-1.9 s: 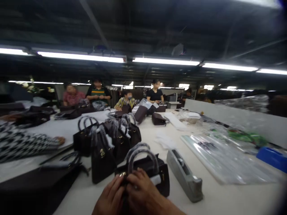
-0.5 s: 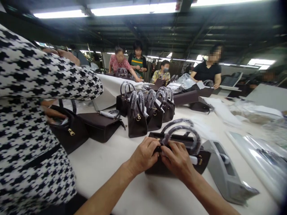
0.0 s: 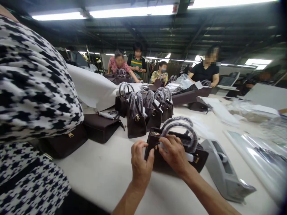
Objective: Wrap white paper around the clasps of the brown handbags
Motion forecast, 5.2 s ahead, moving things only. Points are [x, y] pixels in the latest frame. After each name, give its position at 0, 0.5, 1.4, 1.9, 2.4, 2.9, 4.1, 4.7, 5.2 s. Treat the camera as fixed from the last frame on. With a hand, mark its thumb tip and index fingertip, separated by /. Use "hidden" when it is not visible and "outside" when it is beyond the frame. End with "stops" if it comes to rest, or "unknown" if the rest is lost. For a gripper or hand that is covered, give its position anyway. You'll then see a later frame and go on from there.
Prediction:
brown handbag with plastic-wrapped handles: [177, 153] [177, 151] [174, 149] [174, 149] [174, 149] [174, 147] [174, 145] [176, 146] [177, 146]
left hand: [152, 149]/[150, 143] [157, 148]/[156, 148] [159, 146]/[158, 146] [160, 149]/[160, 148] [160, 150]/[160, 148] [160, 144]/[159, 141] [163, 146]/[162, 143] [163, 148]/[163, 146] [164, 146]/[162, 144]
right hand: [162, 145]/[159, 141] [162, 143]/[159, 138] [162, 142]/[160, 137] [164, 143]/[160, 140] [163, 142]/[161, 142] [164, 145]/[160, 144] [168, 144]/[162, 143] stops

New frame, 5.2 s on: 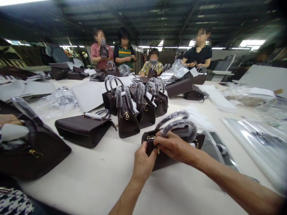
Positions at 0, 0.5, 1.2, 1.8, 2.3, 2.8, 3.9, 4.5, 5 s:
brown handbag with plastic-wrapped handles: [172, 148] [171, 149] [175, 148] [179, 148] [174, 146] [183, 157] [178, 155] [175, 153] [173, 153]
left hand: [157, 148]/[155, 146] [157, 148]/[157, 144] [160, 144]/[160, 139] [166, 152]/[155, 141] [165, 148]/[154, 138] [166, 153]/[158, 142] [155, 155]/[151, 147] [155, 147]/[153, 147] [150, 148]/[150, 146]
right hand: [161, 144]/[155, 146] [173, 148]/[170, 135] [170, 155]/[162, 149] [201, 155]/[206, 138] [204, 139]/[193, 138] unknown

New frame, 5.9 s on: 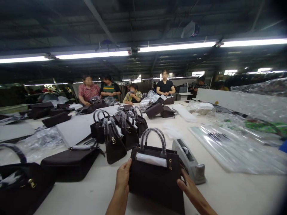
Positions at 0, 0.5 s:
right hand: [178, 177]/[176, 163] [180, 183]/[181, 168]

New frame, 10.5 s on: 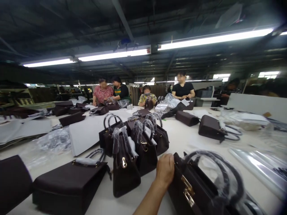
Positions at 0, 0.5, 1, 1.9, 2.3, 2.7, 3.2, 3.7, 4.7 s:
brown handbag with plastic-wrapped handles: [200, 191] [185, 170] [177, 156] [173, 148] stops
brown handbag with plastic-wrapped handles: [161, 141] [160, 139] [163, 106] outside outside outside outside outside outside
left hand: [172, 156]/[174, 156] [155, 119]/[156, 123] [145, 58]/[151, 69] unknown

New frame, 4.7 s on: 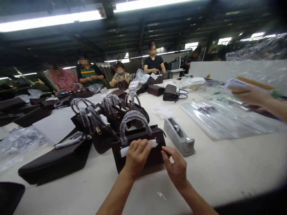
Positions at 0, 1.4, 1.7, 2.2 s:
brown handbag with plastic-wrapped handles: [139, 153] [143, 150] [143, 148] [143, 145]
left hand: [149, 148]/[153, 142] [155, 144]/[156, 136] [155, 143]/[156, 135] [154, 139]/[157, 133]
right hand: [163, 152]/[162, 146] [165, 143]/[166, 133] [162, 141]/[160, 132] [162, 138]/[158, 132]

